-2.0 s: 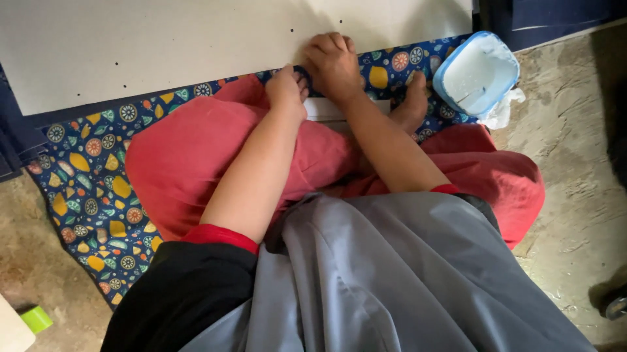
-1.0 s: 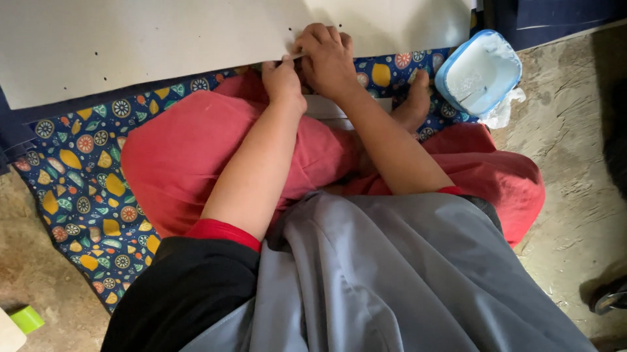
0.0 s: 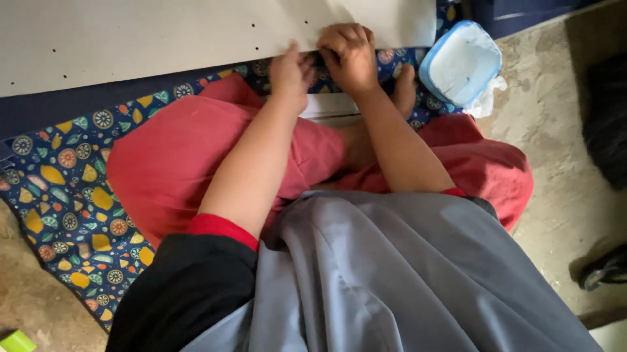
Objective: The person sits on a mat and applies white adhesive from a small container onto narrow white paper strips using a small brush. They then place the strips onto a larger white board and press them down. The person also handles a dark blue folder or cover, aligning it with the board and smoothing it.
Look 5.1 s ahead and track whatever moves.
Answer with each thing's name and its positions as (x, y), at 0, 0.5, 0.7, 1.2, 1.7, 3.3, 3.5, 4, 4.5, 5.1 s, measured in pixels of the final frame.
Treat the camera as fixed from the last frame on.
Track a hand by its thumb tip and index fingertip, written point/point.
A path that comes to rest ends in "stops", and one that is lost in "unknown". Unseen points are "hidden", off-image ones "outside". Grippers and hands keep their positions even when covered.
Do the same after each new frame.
large white board with holes: (216, 33) (212, 34) (212, 33) (218, 30) (214, 70) stops
small glue brush: (460, 82) (460, 82) (460, 82) (460, 82) hidden hidden hidden (466, 79) (461, 96) (458, 99)
narrow white paper strip: (327, 104) (327, 104) (327, 104) (327, 104) (341, 101) (424, 115) (416, 110) (401, 111) (396, 110) (389, 112)
left hand: (290, 42)/(298, 50) (296, 44)/(303, 50) (295, 41)/(302, 39) (298, 42)/(308, 57) (327, 94)/(337, 87) (346, 89)/(346, 71) (343, 90)/(342, 74) (335, 92)/(334, 79) (331, 93)/(329, 78) (329, 94)/(327, 77)
right hand: (322, 46)/(321, 44) (321, 53)/(312, 39) (320, 52)/(311, 34) (335, 50)/(326, 31) (440, 74)/(438, 56) unknown

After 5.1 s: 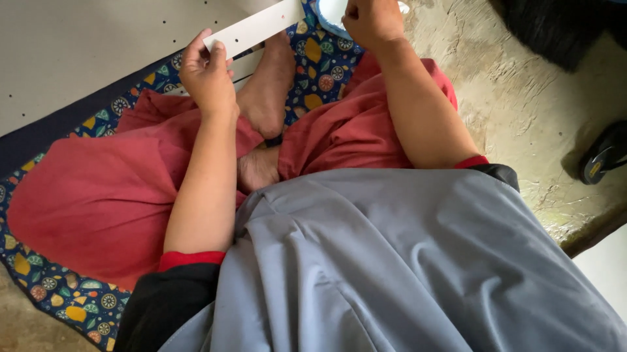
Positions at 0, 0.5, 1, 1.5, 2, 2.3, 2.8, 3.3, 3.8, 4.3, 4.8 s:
small glue brush: (345, 19) (355, 19) (354, 25) (276, 5) outside outside outside outside outside (271, 23) (282, 4)
narrow white paper strip: (255, 28) (247, 27) (248, 28) (254, 7) outside outside outside outside outside outside outside
left hand: (217, 45)/(211, 31) (217, 51)/(213, 41) (219, 51)/(215, 40) (226, 34)/(222, 19) (220, 31)/(218, 19) (205, 27)/(201, 16) (202, 28)/(199, 19) (207, 31)/(206, 23) (213, 33)/(214, 26) (207, 28)/(202, 16) (212, 31)/(209, 21)
right hand: (354, 17)/(360, 26) (368, 16)/(377, 22) (366, 16)/(366, 23) (314, 11)/(314, 12) (325, 15)/(325, 23) (333, 14)/(333, 21) (329, 21)/(333, 31) (337, 18)/(341, 31) (345, 9)/(352, 17) (303, 54)/(305, 61) (308, 38)/(312, 42)

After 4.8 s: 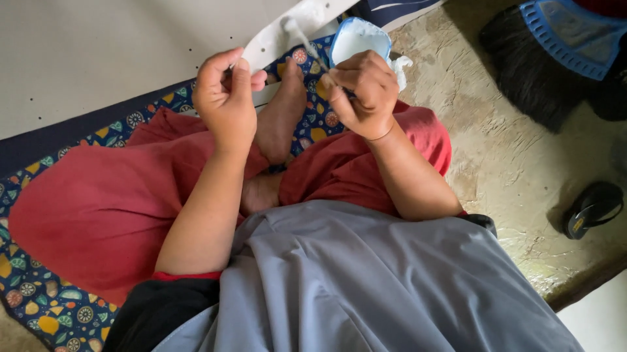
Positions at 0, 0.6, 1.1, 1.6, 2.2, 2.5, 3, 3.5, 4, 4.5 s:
small glue brush: (310, 49) (372, 32) (378, 34) (371, 31) (351, 38) (303, 70) (285, 77) (279, 71) (242, 40) (274, 24)
narrow white paper strip: (292, 26) (234, 61) (236, 66) stops
narrow white paper strip: hidden (254, 97) (254, 97) (255, 100) (263, 87) (268, 45) (294, 53) (278, 69) (247, 25) (251, 47)
left hand: (241, 62)/(240, 54) (207, 70)/(190, 60) (242, 112)/(242, 93) (236, 96)/(237, 101) (242, 106)/(236, 94) (255, 87)/(252, 75) (290, 88)/(291, 88) (280, 83)/(282, 78) (268, 79)/(268, 74) (245, 84)/(258, 83)
right hand: (327, 79)/(330, 82) (387, 29)/(394, 45) (386, 33)/(393, 47) (387, 31)/(388, 46) (373, 38)/(372, 46) (331, 62)/(328, 60) (313, 64)/(313, 66) (307, 58)/(309, 60) (275, 35)/(275, 40) (305, 23)/(305, 29)

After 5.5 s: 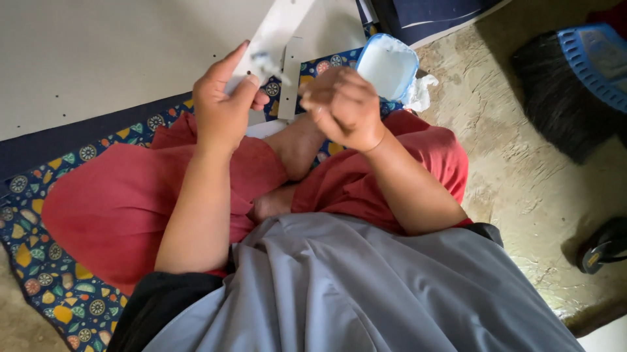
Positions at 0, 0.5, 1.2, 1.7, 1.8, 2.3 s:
small glue brush: (279, 75) (277, 83) (274, 92) (312, 55) (314, 53) (279, 94)
narrow white paper strip: (271, 39) (262, 40) (281, 47) (265, 51) (269, 56) (283, 53)
left hand: (252, 78)/(246, 43) (239, 83)/(234, 43) (249, 94)/(242, 47) (235, 95)/(232, 51) (241, 98)/(241, 57) (248, 97)/(239, 51)
right hand: (315, 101)/(306, 101) (314, 115)/(312, 116) (308, 117)/(308, 118) (345, 90)/(342, 87) (346, 87)/(346, 85) (316, 118)/(312, 118)

